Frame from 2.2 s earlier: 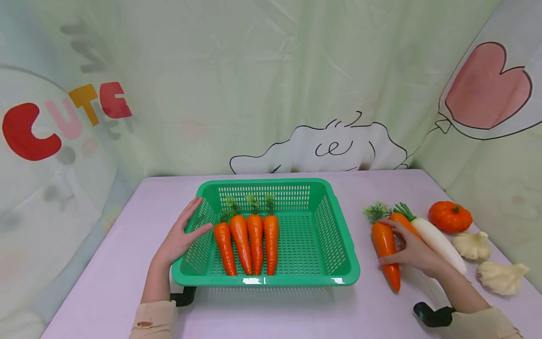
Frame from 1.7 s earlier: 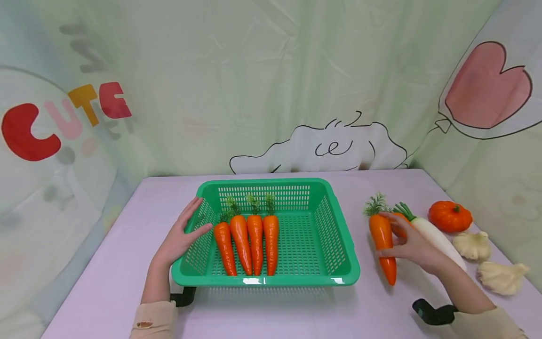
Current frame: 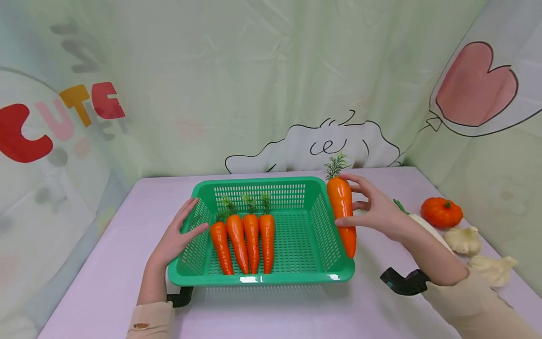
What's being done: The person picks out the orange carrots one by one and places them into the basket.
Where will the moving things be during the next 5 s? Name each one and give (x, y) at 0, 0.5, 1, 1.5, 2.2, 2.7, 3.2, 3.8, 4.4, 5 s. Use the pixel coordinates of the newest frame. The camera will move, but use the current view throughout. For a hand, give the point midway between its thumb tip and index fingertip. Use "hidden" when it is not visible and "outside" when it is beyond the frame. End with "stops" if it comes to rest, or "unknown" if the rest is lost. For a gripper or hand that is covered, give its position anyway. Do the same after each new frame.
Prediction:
orange carrot with green top: (343, 214) (324, 207) (308, 204) (294, 205) (282, 214) (284, 223) (285, 234) (285, 242) stops
right hand: (350, 195) (330, 190) (314, 188) (298, 192) (287, 202) (288, 211) (290, 221) (287, 222) (290, 208) (301, 202)

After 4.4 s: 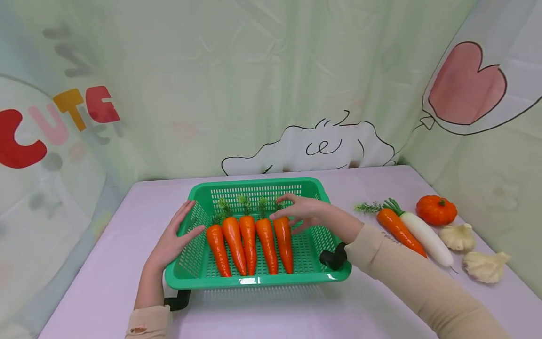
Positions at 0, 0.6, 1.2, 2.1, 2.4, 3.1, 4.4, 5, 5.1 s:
right hand: (286, 209) (297, 203) (322, 198) (366, 187) (380, 186) (401, 189) (411, 209) (409, 214) (408, 214)

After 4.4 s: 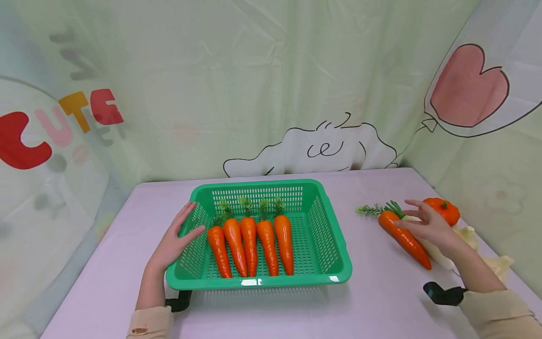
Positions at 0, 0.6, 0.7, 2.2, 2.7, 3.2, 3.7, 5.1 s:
orange carrot with green top: (405, 237) (403, 237) (402, 237) (385, 241) (383, 239) (373, 227) (366, 219) (326, 218)
right hand: (412, 211) (410, 216) (409, 217) (390, 227) (391, 224) (383, 210) (376, 201) (336, 199)

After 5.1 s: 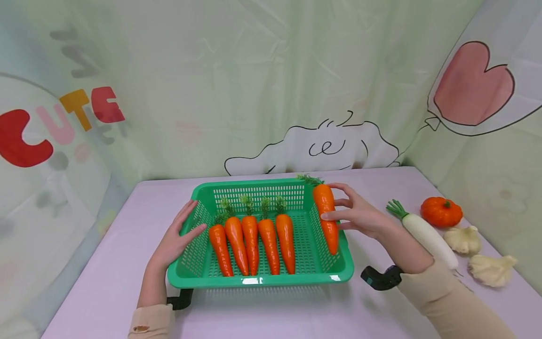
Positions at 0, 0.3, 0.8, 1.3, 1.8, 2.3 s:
orange carrot with green top: (328, 217) (322, 217) (310, 224) (308, 232) (309, 241) (307, 243)
right hand: (338, 198) (332, 198) (318, 207) (311, 216) (310, 227) (307, 229)

